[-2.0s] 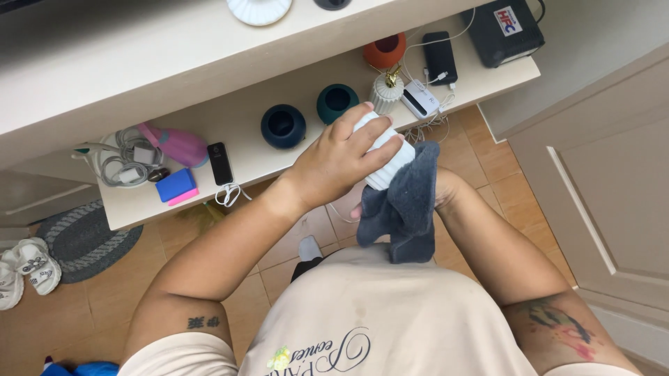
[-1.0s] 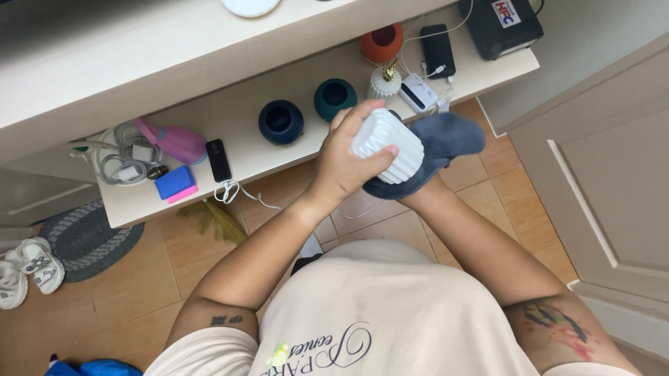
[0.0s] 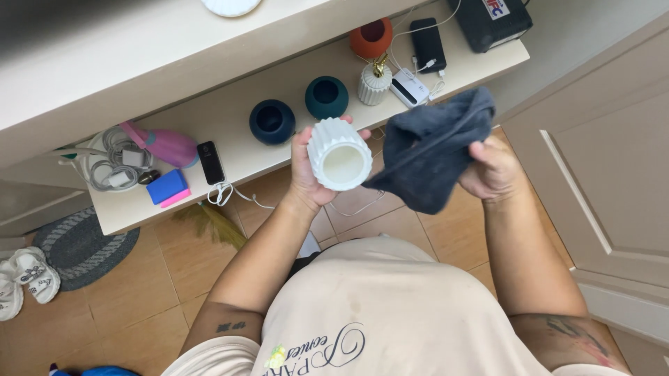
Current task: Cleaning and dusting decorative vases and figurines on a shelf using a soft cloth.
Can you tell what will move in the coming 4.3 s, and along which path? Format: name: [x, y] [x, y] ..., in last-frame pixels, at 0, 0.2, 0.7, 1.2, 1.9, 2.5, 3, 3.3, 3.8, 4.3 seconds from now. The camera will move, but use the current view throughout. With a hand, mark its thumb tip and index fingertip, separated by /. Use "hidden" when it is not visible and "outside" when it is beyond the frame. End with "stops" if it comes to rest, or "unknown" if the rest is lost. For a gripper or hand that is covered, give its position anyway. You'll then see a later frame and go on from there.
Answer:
dark gray cloth: [431, 149] [402, 151] [393, 201] [409, 182] [373, 205] [358, 199] [348, 199] [351, 196] [357, 202] [360, 203]
white ribbed jar: [339, 155] [362, 169] [349, 165] [363, 172] [310, 164] [226, 146] stops
white lid with gold figurine: [231, 5] [231, 5] [231, 5] [231, 5] [231, 5] [231, 5] [231, 5] [231, 5] [249, 16] [263, 26]
left hand: [305, 125]/[348, 118] [339, 131]/[376, 126] [326, 144]/[333, 120] [366, 212]/[373, 146] [341, 194]/[311, 143] [268, 157]/[240, 138] [275, 162]/[228, 134] [295, 159]/[290, 149] unknown
right hand: [476, 146]/[445, 122] [409, 190]/[386, 168] [371, 170]/[369, 168] [400, 152]/[396, 145] [378, 161]/[365, 172] [354, 165]/[350, 177] [346, 164]/[341, 175] [348, 159]/[343, 168] [352, 166]/[347, 175] [350, 166]/[349, 180]

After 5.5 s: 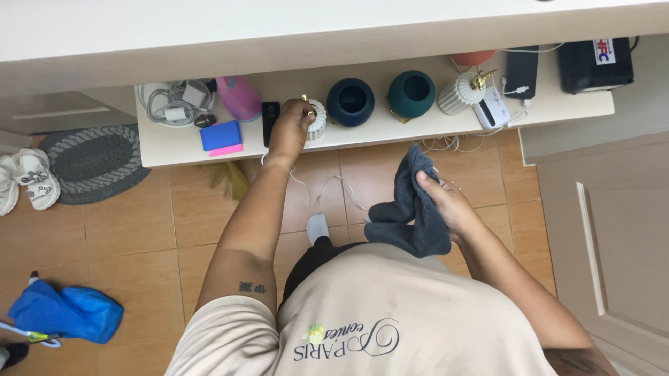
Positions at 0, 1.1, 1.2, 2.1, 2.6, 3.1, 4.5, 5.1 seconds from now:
dark gray cloth: [414, 209] [405, 209] [406, 208] [390, 179] [381, 183] [381, 179] [393, 182] [398, 185]
navy round vase: [350, 102] [350, 102] [350, 102] [350, 102] [350, 102] [350, 102] [319, 90] [312, 89]
left hand: [313, 117]/[308, 109] [312, 119]/[306, 106] [317, 129]/[297, 94] [300, 72]/[292, 54] [300, 52]/[295, 41] [309, 103]/[293, 73] [318, 118]/[302, 84] [311, 117]/[297, 83]
right hand: [420, 174]/[409, 180] [411, 172]/[398, 180] [412, 171]/[400, 180] [407, 145]/[391, 157] [403, 150]/[386, 161] [401, 145]/[385, 156] [406, 145]/[391, 162] [411, 147]/[395, 162]

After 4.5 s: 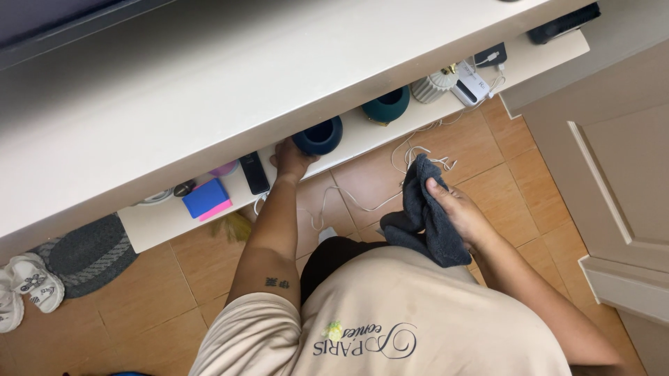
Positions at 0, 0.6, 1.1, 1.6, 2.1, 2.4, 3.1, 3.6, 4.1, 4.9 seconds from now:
dark gray cloth: [426, 217] [432, 219] [434, 219] [420, 217] [416, 218] [417, 222] [430, 235] [441, 240] [458, 242] [472, 237]
white ribbed jar: hidden hidden hidden hidden hidden hidden [342, 112] [349, 126] [362, 155] [362, 155]
white lid with gold figurine: hidden hidden hidden hidden hidden hidden [348, 111] [352, 121] [372, 155] [372, 155]
navy round vase: [318, 136] [314, 140] [305, 158] stops
left hand: [320, 158]/[295, 130] [313, 160]/[289, 129] [276, 148]/[271, 134] [277, 85]/[267, 75] [302, 104]/[287, 88] [312, 74]/[293, 55] [338, 115]/[316, 89] [341, 127]/[310, 91] [362, 161]/[335, 124] [408, 160]/[398, 142]
right hand: [431, 180]/[416, 195] [437, 181]/[420, 194] [439, 180]/[421, 191] [432, 180]/[413, 191] [427, 179]/[408, 194] [424, 186]/[407, 199] [436, 204]/[418, 212] [448, 209]/[428, 210] [461, 207]/[441, 215] [504, 197]/[465, 198]

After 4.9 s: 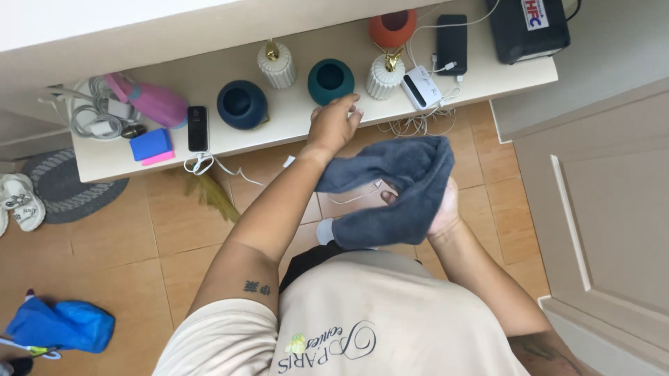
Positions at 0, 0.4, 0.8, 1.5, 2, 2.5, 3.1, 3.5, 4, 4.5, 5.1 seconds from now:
dark gray cloth: [402, 190] [419, 180] [425, 163] [457, 160] [457, 133] [446, 154] [442, 162] [451, 150] [443, 158] [418, 156] [459, 125]
white lid with gold figurine: [390, 65] [390, 65] [390, 65] [373, 56] [412, 85] [413, 145] [415, 147] [429, 144] [383, 110] [388, 111] [399, 129]
left hand: [361, 110]/[356, 91] [359, 112]/[356, 103] [366, 102]/[360, 91] [363, 57]/[362, 39] [406, 85]/[400, 76] [422, 157]/[423, 135] [415, 148]/[422, 128] [429, 150]/[429, 135] [367, 108]/[368, 98] [375, 107]/[373, 107] [379, 112]/[398, 105]
right hand: [440, 153]/[402, 148] [432, 155]/[402, 146] [442, 148]/[416, 142] [472, 150]/[451, 140] [458, 131]/[445, 121] [426, 132]/[413, 118] [421, 134]/[419, 107] [451, 112]/[424, 114] [409, 185]/[415, 126] [402, 159]/[402, 140] [494, 98]/[451, 90]

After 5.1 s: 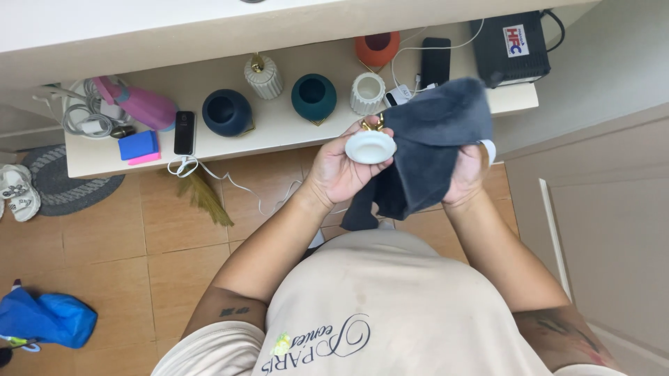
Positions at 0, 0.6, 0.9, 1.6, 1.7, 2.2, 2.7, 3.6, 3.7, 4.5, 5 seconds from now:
dark gray cloth: [431, 141] [415, 141] [415, 147] [409, 153] [407, 153] [404, 158] [407, 148] [415, 127] [415, 129] [398, 154] [384, 191]
white lid with gold figurine: [370, 143] [368, 130] [391, 152] [385, 153] [382, 154] [386, 160] [390, 162] [396, 159] [394, 160] [380, 172] [375, 164]
left hand: [355, 127]/[373, 120] [369, 130]/[358, 119] [391, 152]/[381, 140] [386, 155]/[384, 133] [384, 156]/[385, 133] [388, 158]/[387, 129] [389, 162]/[386, 129] [409, 186]/[390, 131] [408, 180]/[391, 135] [386, 191]/[381, 126] [379, 175]/[382, 145]
right hand: [461, 116]/[423, 108] [425, 130]/[417, 112] [404, 136]/[397, 118] [398, 154]/[393, 134] [393, 151]/[392, 135] [393, 153]/[388, 142] [385, 154]/[381, 141] [411, 130]/[404, 129] [414, 124]/[408, 125] [394, 144]/[390, 135] [384, 155]/[372, 154]

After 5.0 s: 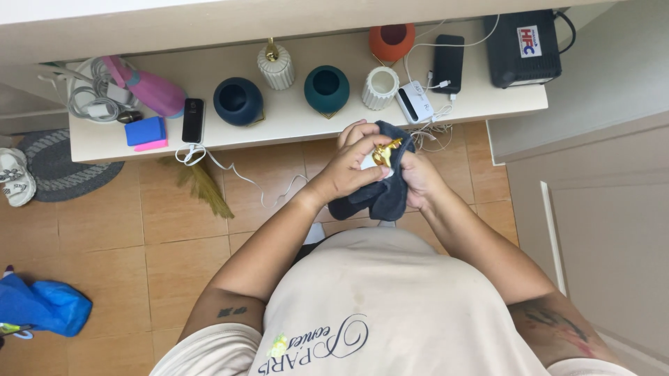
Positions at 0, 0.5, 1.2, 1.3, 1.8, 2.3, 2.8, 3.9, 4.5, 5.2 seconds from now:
dark gray cloth: [387, 188] [391, 166] [431, 177] [439, 160] [446, 143] [461, 163] [464, 158] [459, 178] [438, 177] [452, 166]
white ribbed jar: [380, 88] [380, 88] [380, 88] [380, 88] [380, 88] [373, 75] [414, 135] [394, 141] [387, 147] [373, 119]
white lid with gold figurine: [379, 160] [320, 135] [294, 109] [298, 105] [289, 104] stops
left hand: [382, 172]/[387, 142] [329, 140]/[322, 128] [300, 117]/[294, 102] [296, 111]/[294, 99] [298, 120]/[282, 101] [377, 106]/[374, 80] [397, 160]/[393, 142] [369, 152]/[390, 119] [361, 139]/[362, 101] [364, 124]/[332, 99]
right hand: [388, 151]/[376, 151] [407, 137]/[380, 144] [403, 165]/[405, 150] [398, 160]/[405, 141] [377, 133]/[415, 120] [407, 147]/[449, 145] [397, 157]/[424, 145] [405, 152]/[415, 125] [389, 167]/[412, 119] [400, 153]/[426, 115]

